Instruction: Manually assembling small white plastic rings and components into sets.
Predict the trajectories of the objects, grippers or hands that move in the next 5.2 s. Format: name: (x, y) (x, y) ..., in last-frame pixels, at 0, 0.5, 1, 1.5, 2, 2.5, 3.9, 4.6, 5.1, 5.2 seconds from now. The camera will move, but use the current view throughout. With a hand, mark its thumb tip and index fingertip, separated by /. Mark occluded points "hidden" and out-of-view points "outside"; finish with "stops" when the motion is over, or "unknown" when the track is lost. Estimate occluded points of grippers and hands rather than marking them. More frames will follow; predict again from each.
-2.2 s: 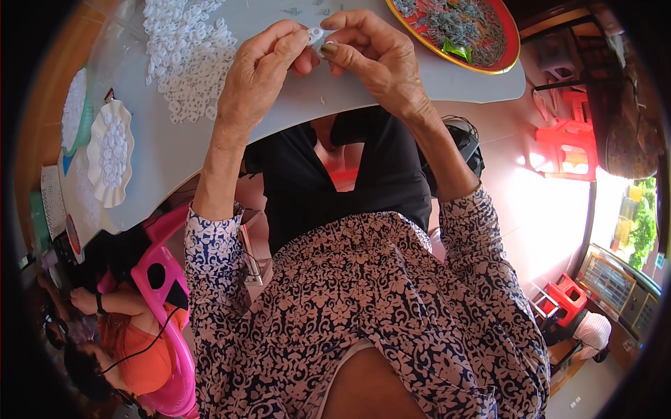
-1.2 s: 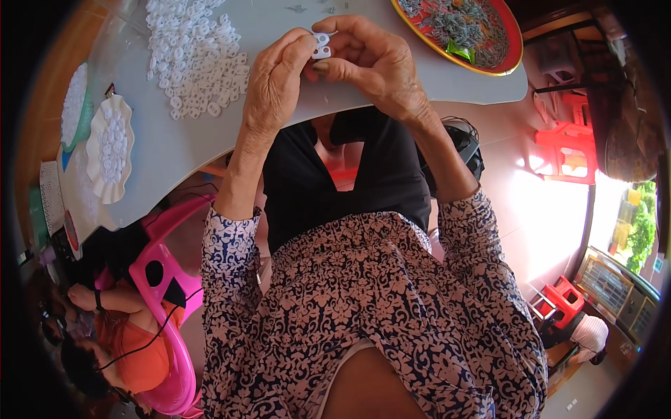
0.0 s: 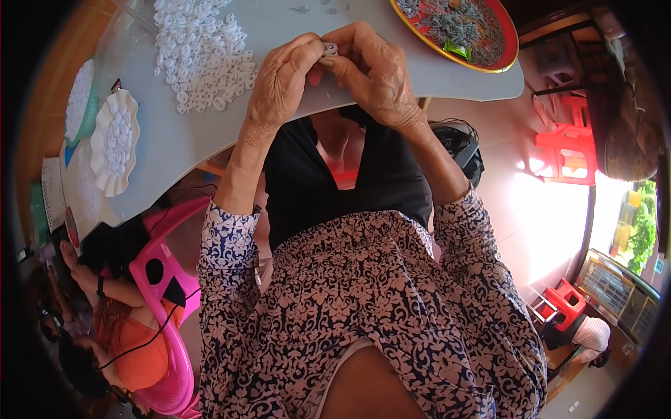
white oval plastic ring cap: hidden hidden outside outside outside (288, 15) (299, 43) (239, 39) (263, 36) (270, 37)
white two-hole plastic plate: hidden hidden hidden hidden hidden hidden (301, 52) (289, 59) (294, 61) (294, 62)
left hand: (319, 49)/(322, 58) (315, 48)/(318, 61) (326, 48)/(320, 67) (314, 59)/(323, 78) (321, 64)/(330, 84) (312, 53)/(323, 67) (286, 42)/(305, 53) (233, 44)/(245, 45) (264, 42)/(263, 45) (271, 46)/(266, 46)
right hand: (325, 61)/(332, 48) (329, 56)/(332, 52) (339, 50)/(333, 51) outside outside (296, 15)/(297, 12) (307, 37)/(300, 32) (314, 38)/(312, 39) (304, 59)/(309, 51) (306, 58)/(307, 53)

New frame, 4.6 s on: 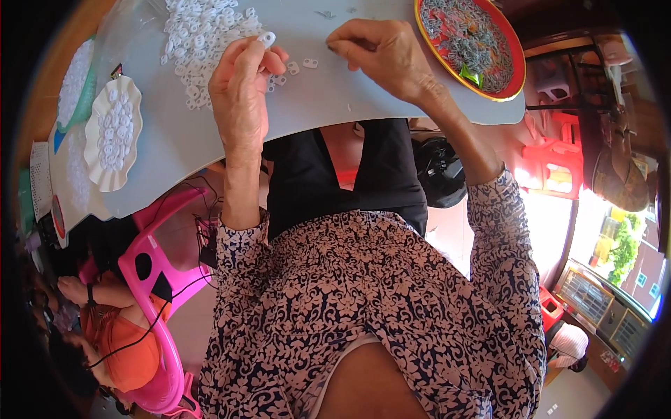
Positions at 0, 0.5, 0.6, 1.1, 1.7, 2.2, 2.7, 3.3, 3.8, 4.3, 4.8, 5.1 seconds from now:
white oval plastic ring cap: (267, 39) (293, 39) (298, 40) (289, 34) (312, 39) (331, 44) stops
white two-hole plastic plate: (310, 63) (315, 65) (315, 66) (307, 64) (335, 62) (344, 57) (345, 56) (339, 60) (339, 61) (358, 66) (364, 67) (367, 70)
left hand: (259, 43)/(270, 44) (292, 45)/(290, 46) (297, 49)/(291, 48) (287, 43)/(282, 38) (302, 50)/(300, 51) (335, 59)/(333, 53) (343, 61)/(342, 60) (333, 60)/(334, 63) (336, 62)/(336, 64) (353, 65)/(351, 69) (359, 63)/(359, 68) (362, 67)/(362, 72)
right hand: (339, 45)/(336, 44) (325, 63)/(330, 56) (327, 63)/(328, 57) (319, 59)/(318, 49) (346, 66)/(341, 57) (356, 59)/(350, 50) (352, 62)/(351, 57) (386, 16)/(388, 19) (367, 30)/(369, 24) (378, 61)/(374, 48) stops

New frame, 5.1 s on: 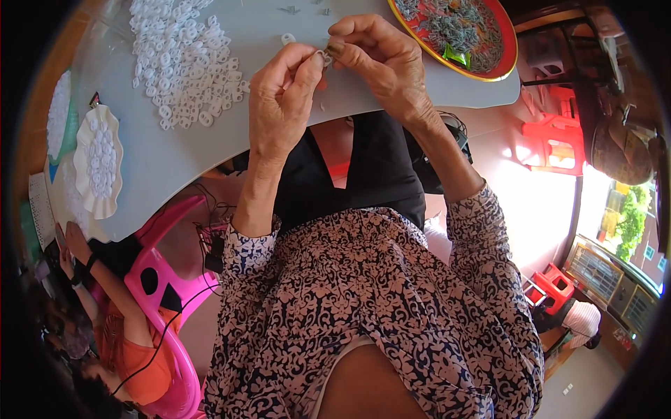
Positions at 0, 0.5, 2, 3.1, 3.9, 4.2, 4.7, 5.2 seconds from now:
white oval plastic ring cap: (288, 39) (288, 39) (288, 39) (279, 38) (313, 41) (322, 39) stops
left hand: (318, 55)/(322, 61) (324, 58)/(326, 64) (306, 52)/(313, 55) (282, 43)/(269, 39) (308, 35)/(313, 39) (312, 36)/(309, 43) (311, 33)/(310, 51) (314, 35)/(313, 45)
right hand: (335, 49)/(332, 31) (335, 50)/(330, 51) (326, 52)/(325, 50) (328, 50)/(322, 48) (330, 53)/(327, 40) (329, 53)/(324, 35) (330, 52)/(325, 34) (329, 54)/(329, 37)

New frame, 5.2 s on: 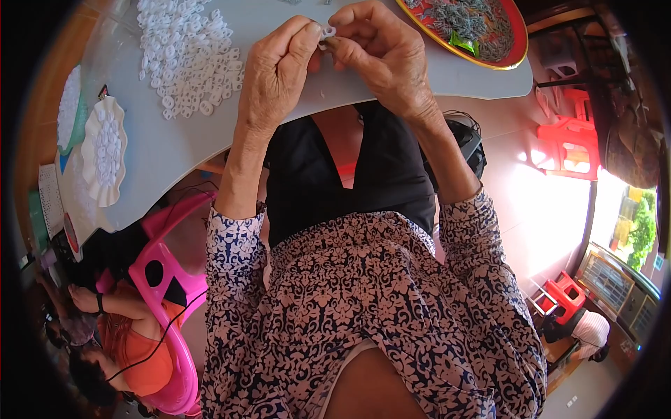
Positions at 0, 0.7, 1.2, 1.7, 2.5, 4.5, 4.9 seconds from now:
white oval plastic ring cap: (328, 31) (325, 33) (329, 42) (330, 47) (331, 42) hidden hidden
left hand: (318, 24)/(317, 36) (316, 22)/(317, 37) (318, 31)/(319, 43) (320, 36)/(319, 52) (323, 40)/(322, 53) (266, 73)/(267, 59) (276, 48)/(281, 30)
right hand: (334, 44)/(334, 27) (321, 56)/(322, 26) (319, 59)/(328, 39) (322, 59)/(333, 47) (337, 43)/(329, 41) (300, 53)/(298, 45) (308, 38)/(302, 33)

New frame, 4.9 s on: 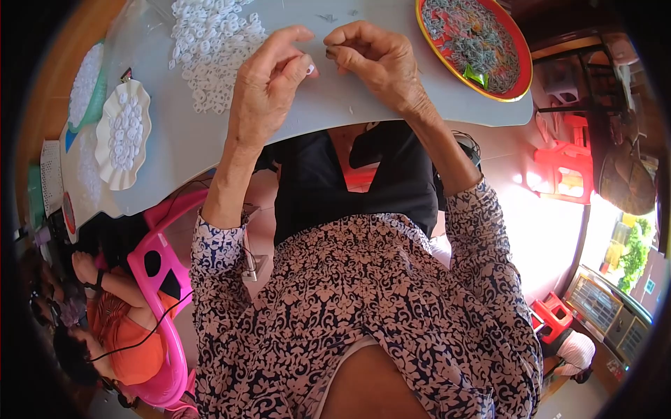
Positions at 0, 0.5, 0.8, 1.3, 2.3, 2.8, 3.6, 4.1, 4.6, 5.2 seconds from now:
white two-hole plastic plate: (310, 69) (314, 59) (325, 47) (322, 49) (317, 52) (318, 56) (321, 55) (324, 56) (321, 56) (316, 50)
left hand: (304, 60)/(308, 43) (300, 30)/(303, 17) (315, 30)/(324, 24) (315, 50)/(319, 42) (313, 52)/(319, 48) (313, 54)/(321, 57) (314, 52)/(322, 54) (319, 57)/(329, 57) (318, 59)/(325, 58) (314, 56)/(323, 49)
right hand: (332, 54)/(326, 48) (322, 62)/(317, 41) (333, 51)/(333, 36) (332, 51)/(327, 40) (335, 45)/(327, 34) (335, 48)/(328, 31) (333, 49)/(327, 42) (329, 50)/(329, 51) stops

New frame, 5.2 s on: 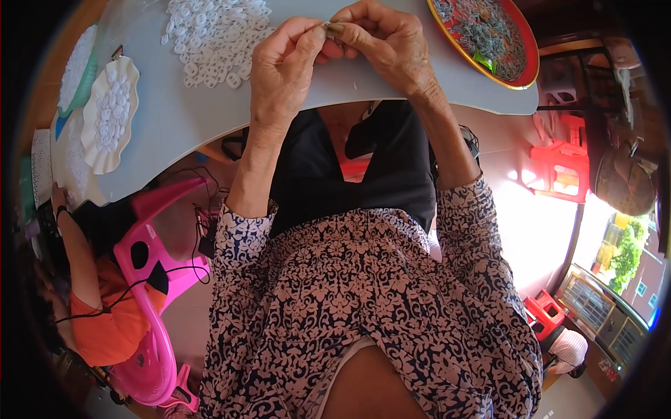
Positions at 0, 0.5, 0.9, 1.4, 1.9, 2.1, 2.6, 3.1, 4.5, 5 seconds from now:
white two-hole plastic plate: (326, 26) (330, 28) (305, 20) (296, 24) (306, 20) (314, 21) (294, 27) (316, 33) (332, 44) (332, 45)
left hand: (324, 32)/(333, 26) (320, 29)/(329, 26) (295, 23)/(307, 20) (288, 24)/(300, 24) (298, 23)/(313, 24) (299, 19)/(322, 31) (286, 23)/(301, 23) (304, 28)/(318, 35) (324, 38)/(330, 45) (325, 38)/(332, 47)
right hand: (334, 29)/(334, 27) (339, 22)/(334, 21) (345, 14)/(341, 15) (336, 15)/(341, 6) (321, 19)/(315, 18) (326, 17)/(319, 9) outside outside (346, 33)/(345, 13) (345, 29)/(348, 7)

